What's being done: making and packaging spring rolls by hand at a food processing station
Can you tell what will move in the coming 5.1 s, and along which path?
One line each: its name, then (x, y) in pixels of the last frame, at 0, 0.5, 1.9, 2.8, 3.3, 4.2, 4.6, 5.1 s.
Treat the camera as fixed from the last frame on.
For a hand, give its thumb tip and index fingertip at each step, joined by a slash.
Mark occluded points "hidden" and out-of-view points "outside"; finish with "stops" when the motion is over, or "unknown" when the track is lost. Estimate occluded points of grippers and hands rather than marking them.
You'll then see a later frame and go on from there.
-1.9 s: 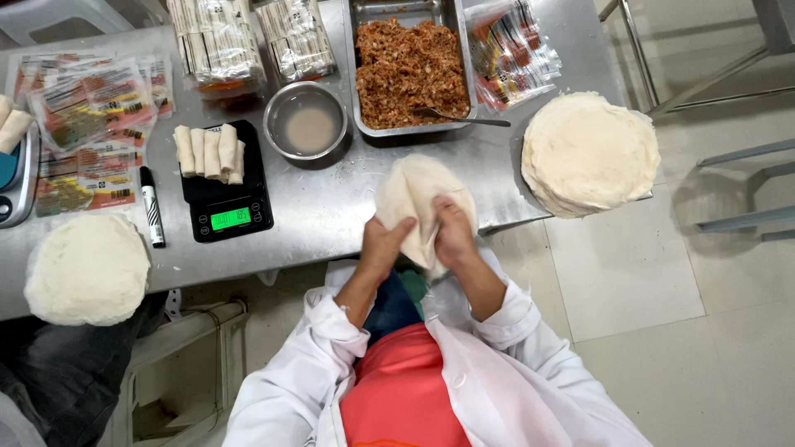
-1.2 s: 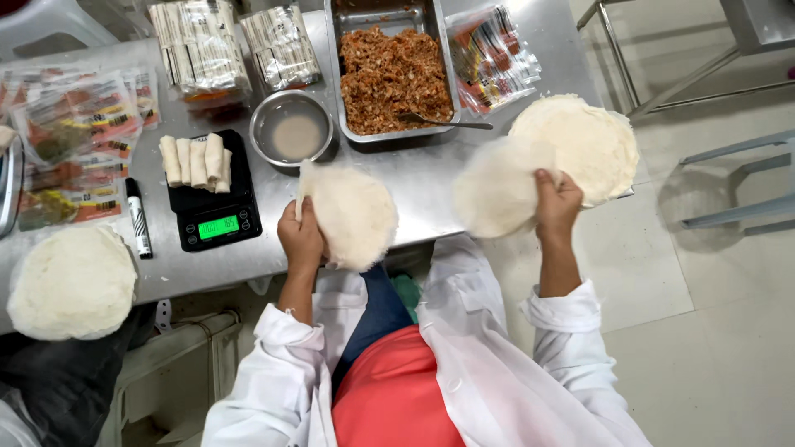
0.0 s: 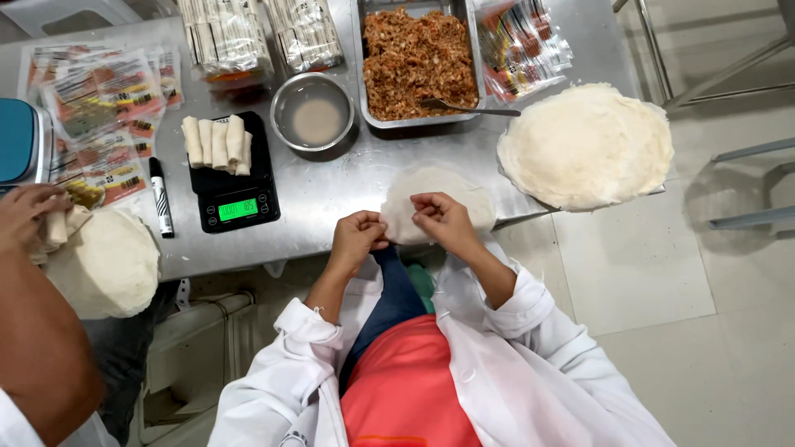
spring roll wrapper: (435, 202) (436, 201) (388, 190) (401, 185) (406, 193) (407, 208) (385, 214) (396, 193)
left hand: (385, 227)/(386, 219) (393, 220)/(393, 213) (410, 275)/(412, 271) (378, 235)/(381, 233) (364, 213)/(367, 207) (376, 205)/(380, 197) (342, 184)/(363, 197) (333, 173)/(353, 192)
right hand: (414, 218)/(413, 198) (398, 223)/(396, 194) (420, 220)/(419, 198) (391, 220)/(387, 224) (410, 201)/(409, 197) (388, 209)/(389, 185) (395, 172)/(389, 181) (546, 134)/(544, 133)

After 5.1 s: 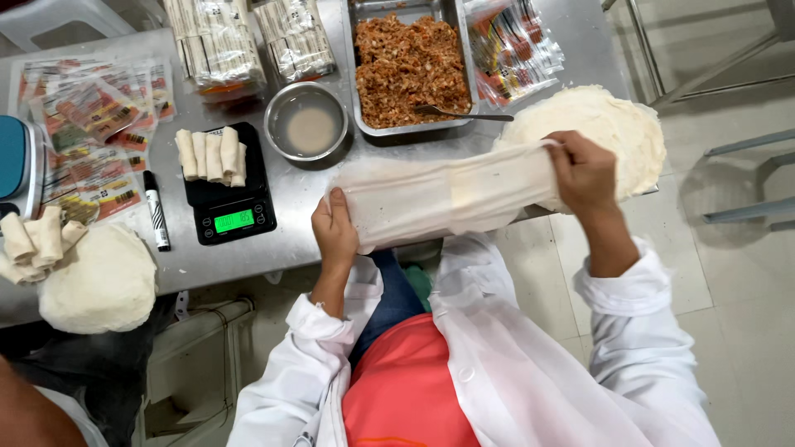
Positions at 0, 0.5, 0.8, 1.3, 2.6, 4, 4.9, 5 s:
spring roll wrapper: (397, 205) (390, 203) (407, 230) (405, 209) stops
spring roll wrapper: (503, 184) (563, 155) stops
left hand: (334, 188)/(354, 206) (404, 225)/(392, 203) (406, 243)/(410, 243) (387, 203)/(391, 189) (408, 253)/(412, 242) (393, 216)/(387, 210) (402, 234)/(402, 228) (402, 232)/(399, 225)
right hand: (544, 143)/(543, 141) (574, 165)/(588, 141) (428, 234)/(427, 220) (408, 195)/(403, 169) (485, 126)/(483, 118) (405, 224)/(399, 211) (407, 231)/(391, 218) (408, 229)/(386, 209)

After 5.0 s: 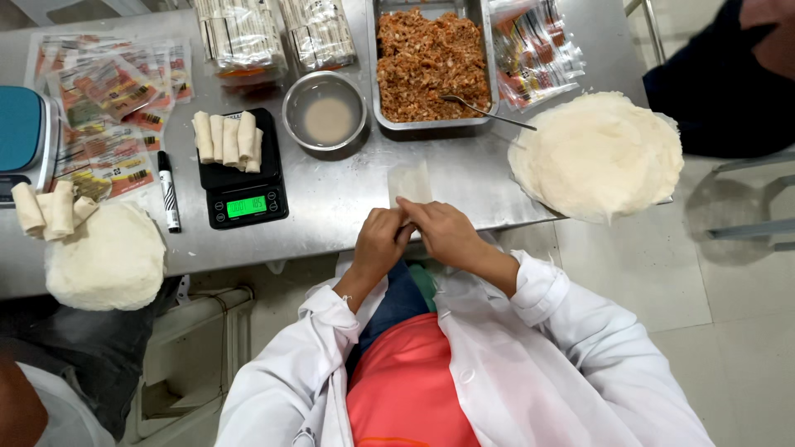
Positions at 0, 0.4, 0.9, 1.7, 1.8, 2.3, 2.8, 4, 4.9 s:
spring roll wrapper: (409, 202) (412, 198) (407, 194) (410, 184) (408, 187) (383, 211) (381, 216) (377, 223) (242, 136)
left hand: (411, 224)/(408, 217) (413, 216)/(401, 213) (409, 208)/(403, 204) (404, 185)/(406, 178) (403, 191)/(405, 182) (375, 213)/(377, 206) (375, 241)/(376, 222) (373, 230)/(370, 218) (365, 206)/(366, 198)
right hand: (417, 221)/(397, 200) (435, 185)/(428, 147) (416, 208)/(407, 169) (414, 190)/(404, 164) (411, 192)/(401, 169) (345, 154)/(338, 127) (408, 197)/(387, 185) (468, 203)/(480, 173) (544, 187)/(546, 184)

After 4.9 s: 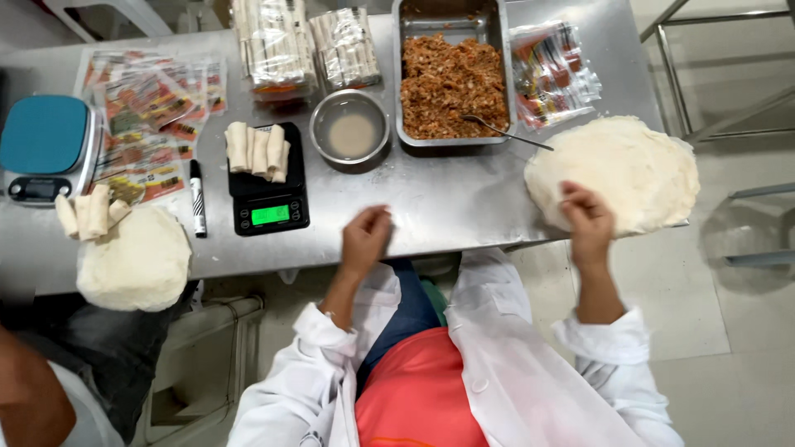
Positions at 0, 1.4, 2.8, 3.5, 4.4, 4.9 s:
spring roll wrapper: (586, 180) (433, 204) (432, 204) (441, 199) (426, 201) (435, 209)
metal spoon: (507, 134) (500, 130) (491, 136) (512, 137) stops
left hand: (387, 217)/(388, 210) (430, 204)/(424, 186) (446, 252)/(449, 242) (436, 202)/(429, 202) (392, 215)/(392, 213) (422, 231)/(427, 223)
right hand: (563, 205)/(565, 203) (507, 141)/(511, 135) (513, 142)/(508, 136) (490, 142)/(488, 147) (426, 217)/(413, 210) (461, 209)/(457, 203)

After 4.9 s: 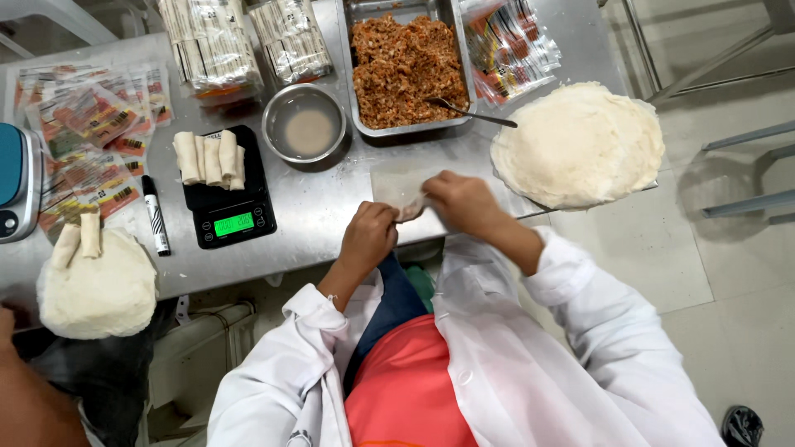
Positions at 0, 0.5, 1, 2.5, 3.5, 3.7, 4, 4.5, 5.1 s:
spring roll wrapper: (405, 199) (390, 200) (389, 197) (369, 220) (376, 203) (374, 203) (390, 237) (260, 182) (290, 200)
left hand: (393, 223)/(397, 214) (397, 219)/(388, 212) (396, 217)/(385, 201) (362, 230)/(364, 221) (402, 230)/(373, 174) (377, 216)/(369, 184) (389, 241)/(389, 227) (263, 193)/(249, 189) (297, 191)/(278, 188)
right hand: (428, 197)/(424, 191) (410, 206)/(385, 170) (396, 209)/(383, 181) (328, 158)/(320, 132) (404, 193)/(381, 173) (381, 212)/(376, 177) (394, 243)/(386, 217) (523, 185)/(526, 166) (534, 183)/(532, 181)

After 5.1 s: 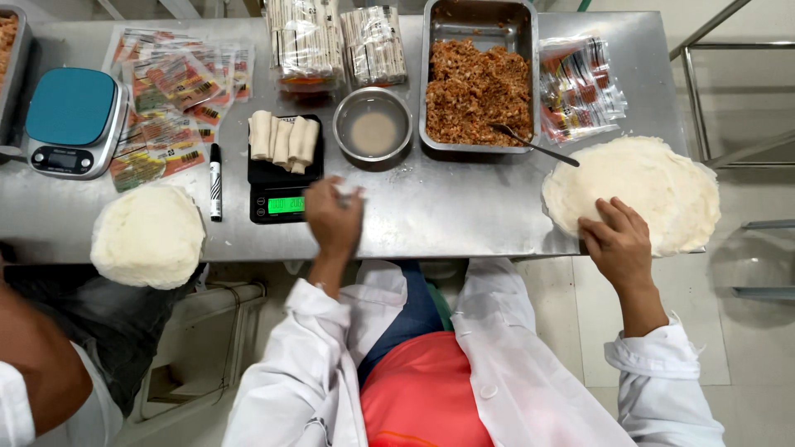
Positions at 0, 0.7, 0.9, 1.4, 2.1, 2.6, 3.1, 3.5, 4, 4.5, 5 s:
thin stack of round wrappers: (612, 195) (612, 195) (612, 195) (612, 195) (612, 195) (593, 200) (465, 207) (468, 203) (466, 207) (473, 215) (455, 236)
spring roll wrapper: (349, 196) (344, 161) (340, 172) (278, 131) (276, 134) stops
left hand: (357, 189)/(342, 183) (356, 175)/(331, 149) (339, 182)/(311, 164) (292, 143)/(266, 132) (331, 132)/(297, 109) (472, 243)/(478, 240) (412, 205)/(409, 196) (427, 239)/(416, 218) (428, 225)/(421, 210) (449, 241)/(452, 216) (424, 212)/(429, 202)
right hand: (584, 225)/(583, 223) (581, 224)/(584, 219) (580, 223)/(583, 219) (582, 223)/(585, 218) (581, 224)/(584, 222) (570, 223)/(571, 221) (464, 239)/(465, 214) (448, 245)/(449, 231) (449, 226)/(449, 210) (446, 229)/(461, 202) (498, 216)/(489, 213)

